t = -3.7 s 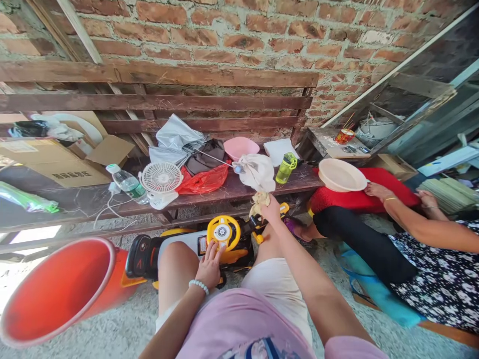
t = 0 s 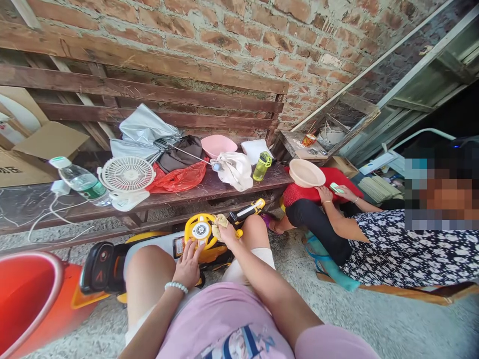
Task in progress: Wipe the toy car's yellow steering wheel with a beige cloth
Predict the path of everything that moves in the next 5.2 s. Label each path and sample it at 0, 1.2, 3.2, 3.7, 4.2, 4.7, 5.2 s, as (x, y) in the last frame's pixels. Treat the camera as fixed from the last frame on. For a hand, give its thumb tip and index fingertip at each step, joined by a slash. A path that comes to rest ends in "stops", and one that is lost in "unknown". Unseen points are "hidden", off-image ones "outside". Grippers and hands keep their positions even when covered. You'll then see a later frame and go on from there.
beige cloth: (222, 222) (218, 227) (224, 247) (223, 225) (216, 261) (221, 229) (222, 242)
right hand: (218, 223)/(217, 218) (217, 223)/(215, 216) (225, 237)/(223, 234) (223, 221)/(222, 221) (216, 246)/(213, 242) (221, 231)/(217, 219) (222, 235)/(219, 225)

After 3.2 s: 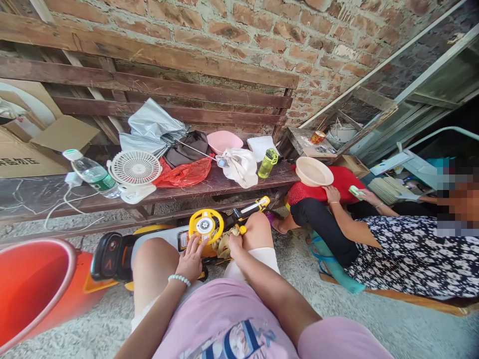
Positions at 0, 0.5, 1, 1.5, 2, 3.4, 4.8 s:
beige cloth: (227, 243) (227, 222) (219, 256) (225, 225) (225, 238) (200, 218) (196, 222)
right hand: (228, 233)/(226, 230) (227, 218)/(226, 217) (219, 241)/(216, 238) (224, 227)/(221, 215) (226, 231)/(223, 221) (207, 219)/(199, 211) (199, 224)/(192, 219)

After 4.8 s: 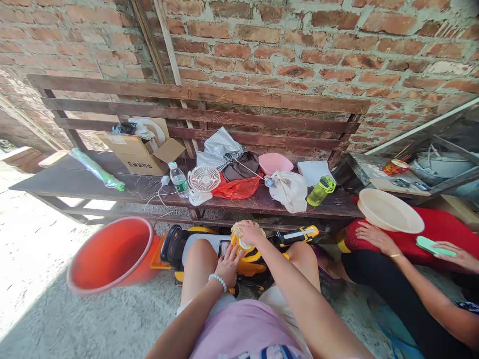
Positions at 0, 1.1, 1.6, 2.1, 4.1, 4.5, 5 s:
beige cloth: (239, 234) (243, 238) (246, 237) hidden (253, 267) (263, 261) (264, 255)
right hand: (242, 237)/(237, 230) (243, 249)/(236, 236) (244, 234)/(243, 224) unknown

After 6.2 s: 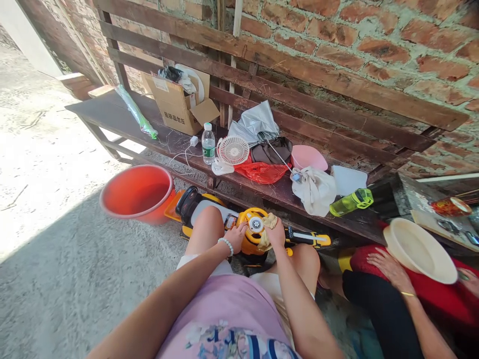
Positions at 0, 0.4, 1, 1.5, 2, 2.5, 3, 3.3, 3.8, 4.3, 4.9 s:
beige cloth: (267, 229) (267, 238) (263, 215) (255, 210) (268, 238) (268, 228) (253, 211) (246, 213) (252, 211) (265, 225) (263, 229)
right hand: (265, 225)/(272, 218) (265, 231)/(273, 224) (266, 216)/(264, 207) (260, 213)/(256, 204) (266, 230)/(274, 225) (266, 223)/(272, 215) (259, 209)/(255, 205) (248, 211)/(244, 209) (257, 211)/(250, 206) (267, 226)/(270, 219) (259, 233)/(270, 221)

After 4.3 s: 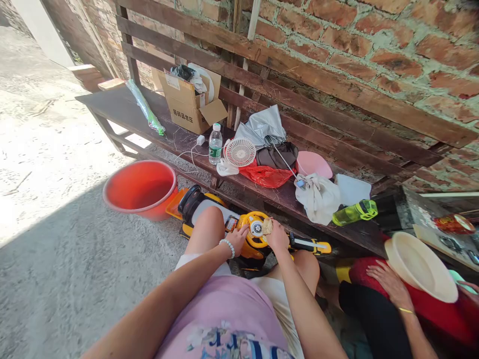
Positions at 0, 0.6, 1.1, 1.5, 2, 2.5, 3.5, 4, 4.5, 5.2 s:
beige cloth: (266, 228) (265, 232) (257, 223) (257, 234) (266, 216) (262, 217) (259, 248) (259, 218) (256, 243) (258, 212)
left hand: (238, 252)/(250, 230) (239, 251)/(250, 229) (238, 249)/(249, 232) (237, 249)/(249, 230) (237, 248)/(249, 229) (237, 248)/(249, 228) (236, 246)/(248, 227) (234, 240)/(242, 228) unknown
right hand: (268, 229)/(272, 223) (261, 237)/(272, 225) (253, 231)/(260, 217) (261, 245)/(254, 235) (267, 222)/(263, 209) (264, 222)/(265, 209) (262, 246)/(263, 228) (245, 223)/(244, 216) (248, 248)/(250, 235) (259, 225)/(254, 211)

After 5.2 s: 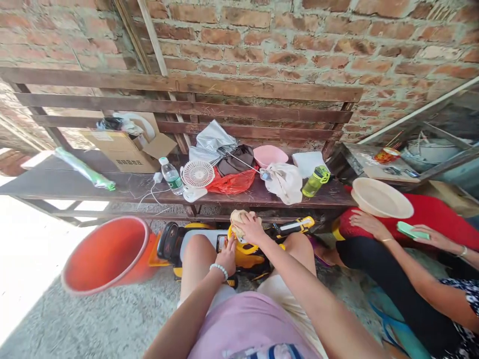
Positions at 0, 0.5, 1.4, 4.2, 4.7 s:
beige cloth: (239, 221) (253, 230) (252, 248) (256, 255) (229, 227)
left hand: (230, 262)/(237, 238) (230, 261)/(237, 238) (232, 261)/(237, 239) (236, 246)/(224, 229) (236, 242)/(240, 234)
right hand: (245, 233)/(235, 222) (255, 236)/(254, 221) (256, 257)/(250, 247) (255, 261)/(255, 242) (233, 239)/(227, 229)

